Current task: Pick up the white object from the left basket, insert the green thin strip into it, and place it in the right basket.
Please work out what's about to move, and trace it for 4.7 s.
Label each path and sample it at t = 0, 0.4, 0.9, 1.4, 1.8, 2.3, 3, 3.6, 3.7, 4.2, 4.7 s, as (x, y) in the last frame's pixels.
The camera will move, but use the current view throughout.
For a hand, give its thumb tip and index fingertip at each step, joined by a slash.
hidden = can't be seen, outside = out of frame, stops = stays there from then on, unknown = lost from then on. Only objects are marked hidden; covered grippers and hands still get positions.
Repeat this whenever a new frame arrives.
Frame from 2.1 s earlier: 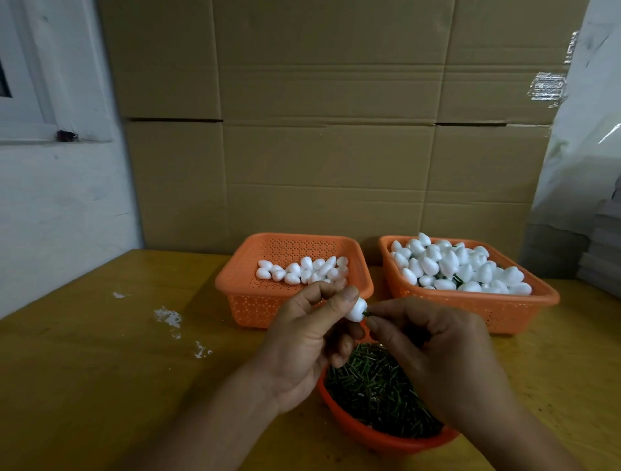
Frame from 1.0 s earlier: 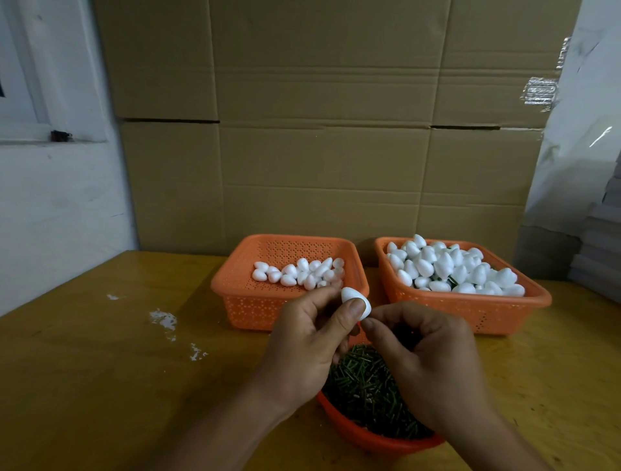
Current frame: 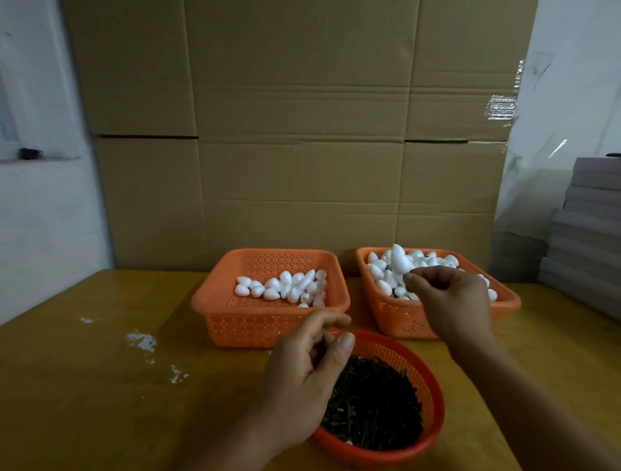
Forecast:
white foam bud: (400, 259) (439, 250) (447, 262) (442, 266) stops
white foam bud: hidden hidden hidden hidden hidden hidden (321, 285) (333, 297) (332, 304) (328, 330) (334, 326)
left hand: (353, 338)/(358, 324) (363, 350)/(364, 339) (368, 355)/(371, 350) (331, 320)/(315, 350) (295, 265)/(303, 269) (309, 303)/(299, 295) (321, 293)/(328, 282) (333, 309)/(345, 285) (333, 315)/(345, 279) (331, 349)/(342, 319) (340, 337)/(345, 316)
right hand: (404, 275)/(406, 276) (444, 255)/(443, 265) (446, 269)/(451, 279) (432, 279)/(422, 276) (395, 329)/(378, 315) (400, 325)/(384, 318) (397, 328)/(383, 320) (388, 335)/(374, 322) (383, 341)/(369, 330) (349, 387)/(340, 379) (342, 411)/(347, 386)

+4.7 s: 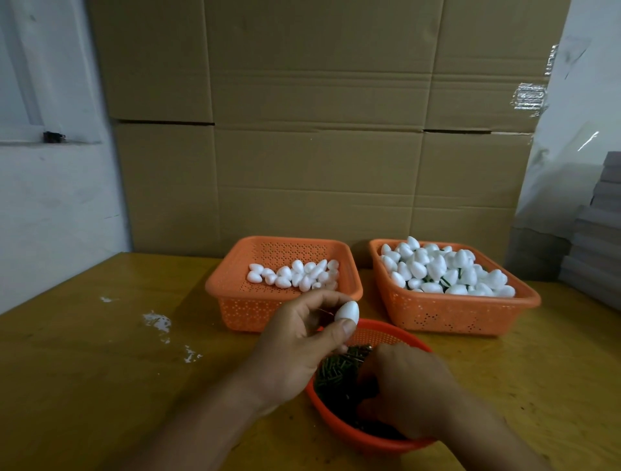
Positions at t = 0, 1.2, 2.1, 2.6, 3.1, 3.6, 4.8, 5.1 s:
white foam bud: (347, 314) (332, 310) (328, 318) (331, 324) (332, 325) (339, 312) (338, 302) (349, 293)
left hand: (353, 325)/(359, 304) (336, 290)/(345, 306) (333, 290)/(338, 327) (337, 292)/(341, 329) (340, 298)/(344, 328) (350, 315)/(355, 311) (352, 301)/(352, 325) (360, 311)/(372, 297)
right hand: (351, 398)/(357, 374) (361, 345)/(358, 348) (366, 327)/(355, 316) (354, 329)/(350, 324) (350, 334)/(345, 325) (352, 331)/(349, 330) (348, 331)/(338, 329) (356, 320)/(346, 316)

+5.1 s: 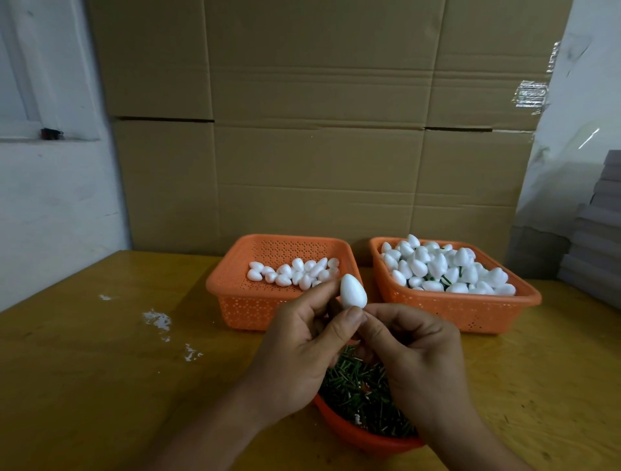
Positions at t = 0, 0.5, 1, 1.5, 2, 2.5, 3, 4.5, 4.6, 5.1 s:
white foam bud: (353, 291) (407, 243) (452, 235) (454, 253) stops
white foam bud: hidden hidden hidden hidden hidden hidden hidden (348, 253) (351, 253) (356, 295)
left hand: (362, 309)/(374, 295) (374, 341)/(373, 294) (378, 342)/(377, 358) (378, 343)/(374, 365) (376, 346)/(364, 365) (329, 296)/(327, 314) (324, 277)/(331, 267) (349, 262)/(357, 243) (351, 262)/(359, 245) (352, 305)/(365, 277)
right hand: (358, 319)/(348, 315) (408, 262)/(405, 265) (457, 243)/(453, 260) (456, 260)/(469, 269) (458, 257)/(449, 261) (421, 306)/(404, 296) (397, 314)/(391, 314) (392, 323)/(385, 323) (392, 323)/(383, 323) (387, 328)/(380, 324)

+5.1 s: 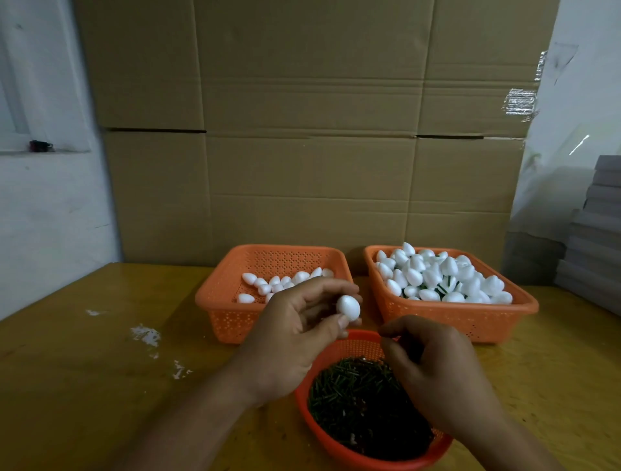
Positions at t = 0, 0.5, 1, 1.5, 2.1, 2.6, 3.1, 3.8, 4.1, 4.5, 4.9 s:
white foam bud: (348, 308) (355, 323) (353, 327) (340, 321) (329, 321) (325, 320) (330, 325) (334, 327) (333, 321) (347, 312) (347, 314)
thin green stem: hidden hidden hidden hidden (362, 325) (344, 328) (342, 328) (344, 331) hidden hidden hidden
left hand: (344, 319)/(357, 289) (350, 337)/(362, 301) (355, 331)/(356, 314) (339, 314)/(350, 325) (326, 295)/(336, 327) (323, 290)/(334, 326) (328, 294)/(337, 336) (336, 305)/(341, 332) (351, 311)/(347, 323) (353, 324)/(358, 308) (355, 323)/(361, 324)
right hand: (381, 342)/(374, 337) (343, 399)/(365, 387) (350, 411)/(357, 396) (358, 371)/(363, 379) (375, 337)/(368, 321) (355, 343)/(349, 319) (352, 344)/(345, 319) (348, 341)/(339, 317) (346, 346)/(335, 336) (352, 342)/(342, 342) (350, 345)/(340, 344)

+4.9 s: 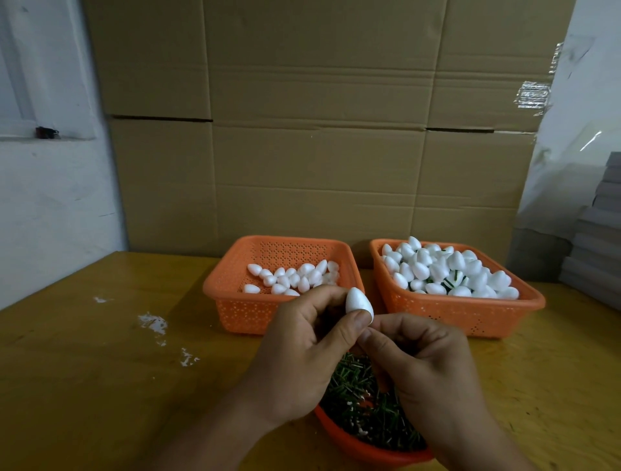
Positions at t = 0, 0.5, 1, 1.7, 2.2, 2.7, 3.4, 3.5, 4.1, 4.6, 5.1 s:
white foam bud: (359, 305) (355, 306) (397, 271) (469, 263) hidden hidden hidden hidden hidden hidden hidden
white foam bud: hidden hidden hidden hidden hidden hidden hidden hidden hidden (321, 265) (352, 307)
left hand: (367, 314)/(373, 315) (368, 316)/(371, 320) (374, 330)/(379, 312) (399, 371)/(396, 338) (393, 375)/(390, 368) (393, 356)/(361, 380) (287, 258)/(295, 261) (284, 272)/(297, 267) (305, 295)/(301, 297) (317, 274)/(332, 259) (351, 315)/(362, 284)
right hand: (362, 335)/(351, 334) (358, 338)/(347, 341) (395, 292)/(394, 301) (458, 271)/(472, 279) (471, 271)/(476, 285) (457, 289)/(427, 283) (392, 324)/(380, 319) (391, 324)/(381, 321) (386, 330)/(378, 328) (382, 334)/(374, 331) (378, 340)/(371, 333)

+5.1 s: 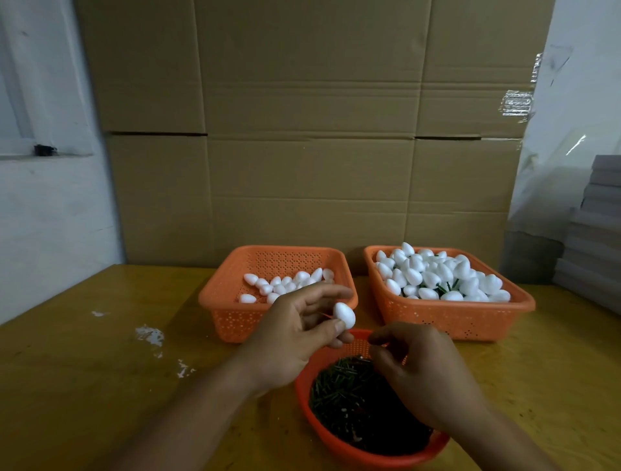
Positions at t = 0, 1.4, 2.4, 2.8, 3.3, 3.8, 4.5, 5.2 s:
white foam bud: (343, 315) (344, 324) (325, 323) (329, 327) (331, 330) (333, 332) (347, 306) (347, 306)
left hand: (342, 322)/(352, 292) (344, 314)/(357, 319) (328, 289)/(328, 332) (331, 294)/(326, 340) (336, 301)/(332, 342) (349, 310)/(336, 341) (349, 316)/(357, 310) (354, 321)/(358, 307)
right hand: (370, 346)/(364, 339) (362, 392)/(359, 390) (354, 346)/(347, 336) (348, 344)/(346, 344) (346, 351)/(342, 341) (344, 347)/(341, 343) (352, 332)/(350, 339) (349, 330)/(347, 332)

